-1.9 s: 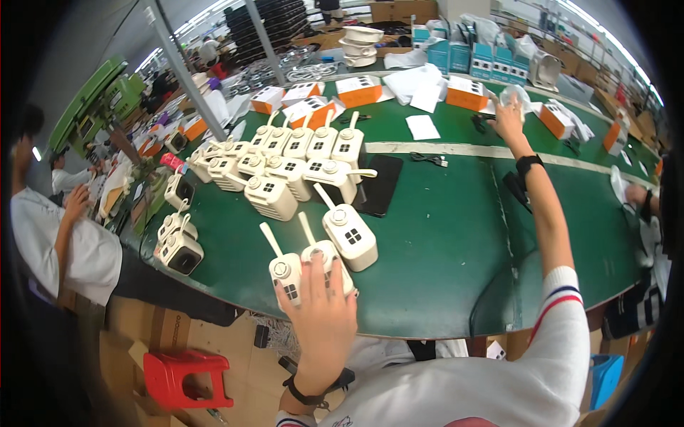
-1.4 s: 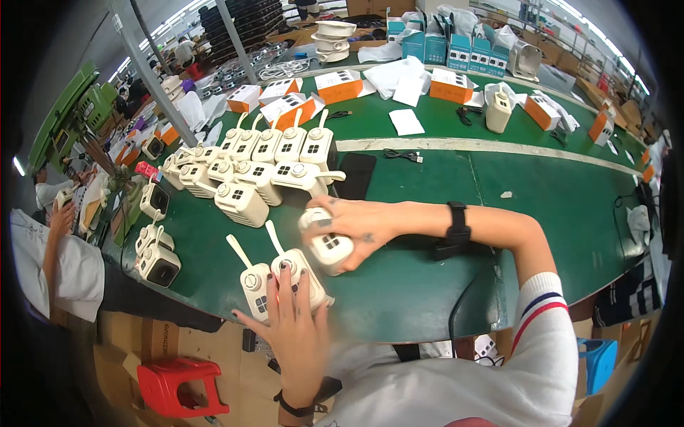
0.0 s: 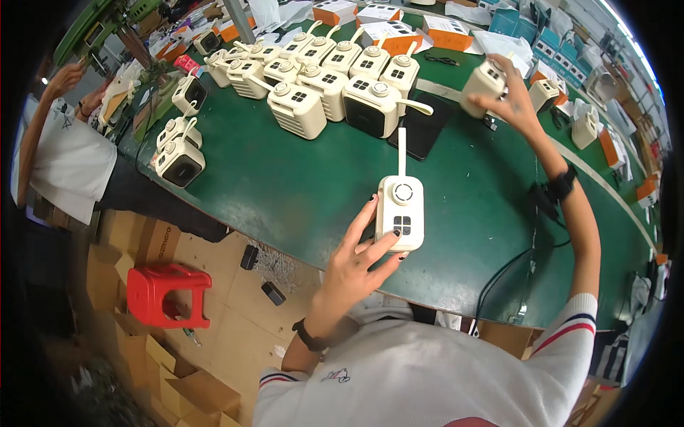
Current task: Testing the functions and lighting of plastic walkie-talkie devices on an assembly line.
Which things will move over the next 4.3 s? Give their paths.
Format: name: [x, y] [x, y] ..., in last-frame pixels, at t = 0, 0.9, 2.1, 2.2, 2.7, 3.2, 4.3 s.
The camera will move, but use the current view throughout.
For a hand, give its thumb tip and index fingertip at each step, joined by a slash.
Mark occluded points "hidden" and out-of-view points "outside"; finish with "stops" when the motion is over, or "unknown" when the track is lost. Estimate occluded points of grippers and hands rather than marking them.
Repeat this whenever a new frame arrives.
cream walkie-talkie device: [483, 88] [501, 54] stops
cream walkie-talkie device: [401, 213] [408, 211] [464, 104] [457, 111] [443, 92] [435, 76] [497, 68]
left hand: [400, 256]/[393, 229] [400, 248]/[408, 226] [288, 317]/[289, 318] [285, 314]/[286, 315] [276, 297]/[277, 297] [281, 293]/[281, 291] [268, 309]/[271, 303]
right hand: [474, 99]/[489, 57] [437, 259]/[418, 173] [466, 127]/[485, 69] [461, 135]/[479, 71] [444, 116]/[462, 56] [442, 98]/[459, 38] [506, 75]/[502, 51]

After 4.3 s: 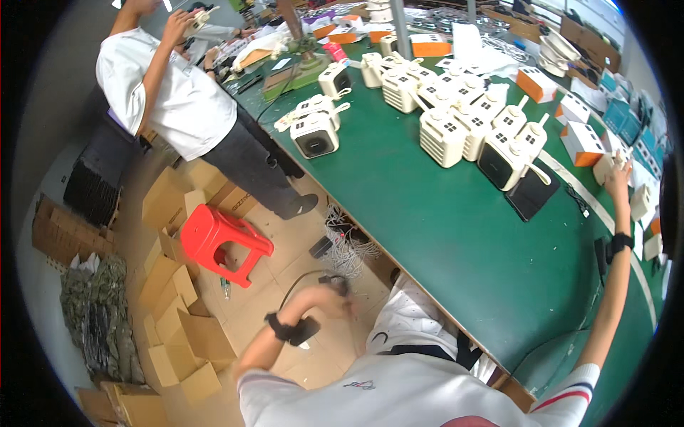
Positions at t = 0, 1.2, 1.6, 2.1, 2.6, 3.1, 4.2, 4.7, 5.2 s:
cream walkie-talkie device: [315, 111] [344, 127] [420, 185] [505, 253] [498, 256] [497, 259] [493, 254] stops
cream walkie-talkie device: [314, 136] [351, 158] [435, 226] [532, 269] [529, 273] [526, 276] [519, 276] stops
left hand: [344, 321]/[347, 315] [349, 120]/[333, 120] [434, 182]/[402, 176] [499, 270]/[497, 233] [481, 286]/[491, 263] [481, 288]/[489, 267] [481, 286]/[483, 265] stops
right hand: [613, 176]/[616, 152] [519, 264]/[520, 220] [462, 277]/[456, 232] [509, 297]/[531, 246] [524, 303]/[531, 281] [520, 302]/[530, 282] [514, 297]/[524, 280] stops

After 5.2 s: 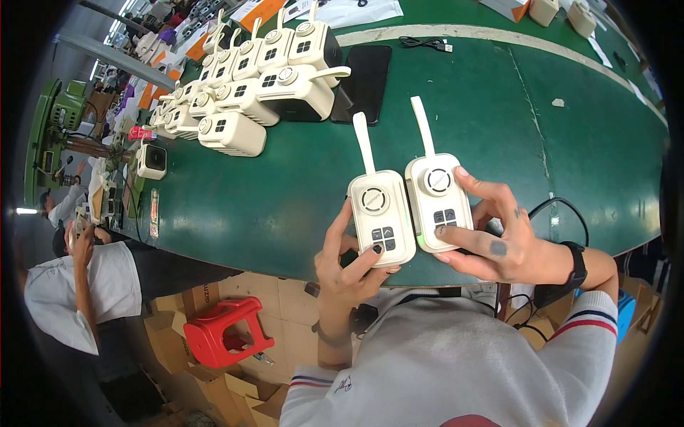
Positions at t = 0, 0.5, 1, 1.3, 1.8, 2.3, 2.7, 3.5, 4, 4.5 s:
left hand: [399, 259]/[376, 245] [398, 259]/[374, 247] [398, 259]/[373, 245] [398, 259]/[376, 245] [397, 257]/[372, 239] [397, 261]/[382, 233] [397, 258]/[390, 229] [391, 258]/[379, 240] stops
right hand: [445, 249]/[442, 229] [445, 250]/[442, 228] [446, 258]/[441, 230] [446, 257]/[440, 231] [445, 257]/[438, 228] [447, 249]/[442, 219] [448, 247]/[459, 213] [448, 250]/[441, 229] stops

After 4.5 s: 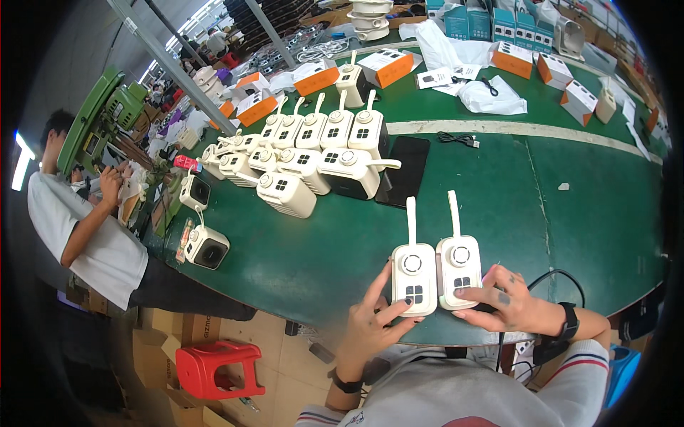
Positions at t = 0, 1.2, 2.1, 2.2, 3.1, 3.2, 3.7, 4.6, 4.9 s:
cream walkie-talkie device: [415, 280] [413, 276] [410, 274] [409, 278] [412, 268] [412, 268] [412, 268] [412, 268] [419, 254]
cream walkie-talkie device: [460, 271] [458, 272] [457, 269] [456, 273] [453, 270] [460, 269] [460, 269] [512, 101] [514, 98]
left hand: [419, 316]/[405, 298] [419, 313]/[403, 296] [416, 312]/[400, 297] [415, 311]/[400, 298] [458, 404]/[496, 400] [470, 422]/[518, 426] [472, 426]/[491, 412] [403, 312]/[377, 243] [424, 291]/[386, 246]
right hand: [460, 312]/[458, 291] [459, 312]/[457, 292] [459, 312]/[455, 291] [459, 312]/[455, 291] [468, 301]/[460, 285] [471, 301]/[463, 286] [475, 294]/[472, 261] [502, 102]/[514, 73] [491, 99]/[497, 69]

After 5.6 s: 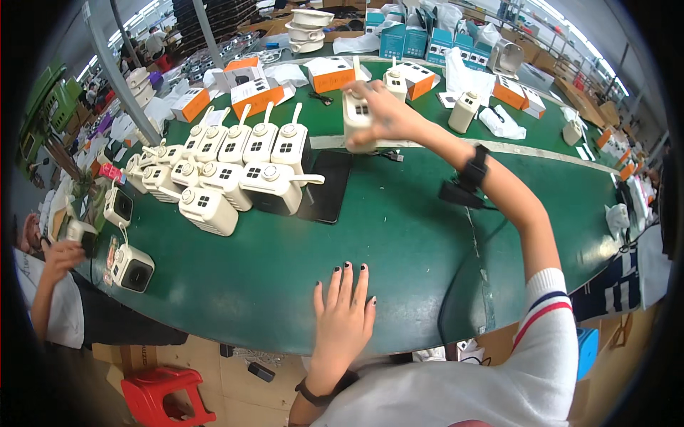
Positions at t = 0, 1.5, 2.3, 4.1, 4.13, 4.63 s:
cream walkie-talkie device: [359, 117] [419, 110] stops
cream walkie-talkie device: [394, 85] [394, 85] [394, 85] [394, 85] [394, 85] [450, 101]
left hand: [370, 302]/[361, 269] [354, 299]/[350, 274] [355, 292]/[350, 268] stops
right hand: [351, 147]/[344, 94] [471, 127]/[475, 106] [481, 128]/[483, 109] [415, 114]/[403, 97] [415, 114]/[403, 98] [434, 95]/[436, 89]

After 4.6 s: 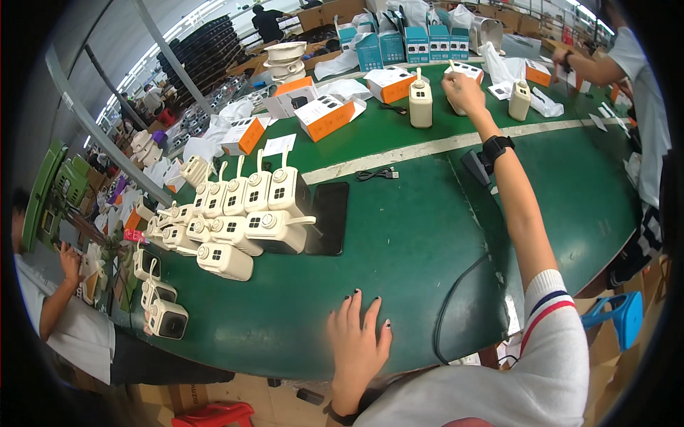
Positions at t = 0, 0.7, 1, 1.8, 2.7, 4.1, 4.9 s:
cream walkie-talkie device: [457, 94] [474, 103] [412, 197] [366, 300] [363, 324] [365, 312] [365, 312]
cream walkie-talkie device: [167, 319] [167, 319] [167, 319] [196, 324] [328, 324] stops
cream walkie-talkie device: [158, 294] [158, 294] [158, 294] [158, 294] [158, 294] [293, 328] [294, 323]
cream walkie-talkie device: [196, 171] [196, 171] [196, 171] [196, 171] [196, 171] [247, 147] [283, 129]
left hand: [385, 326]/[377, 301] [387, 324]/[378, 300] [386, 325]/[380, 301] [199, 326]/[175, 317] [189, 299]/[156, 288] [293, 338]/[296, 312] [295, 334]/[295, 306]
right hand: [442, 90]/[443, 82] [470, 95]/[476, 81] [435, 180]/[438, 153] [405, 314]/[397, 285] [403, 346]/[388, 319] [264, 154]/[234, 135] [290, 138]/[268, 123]

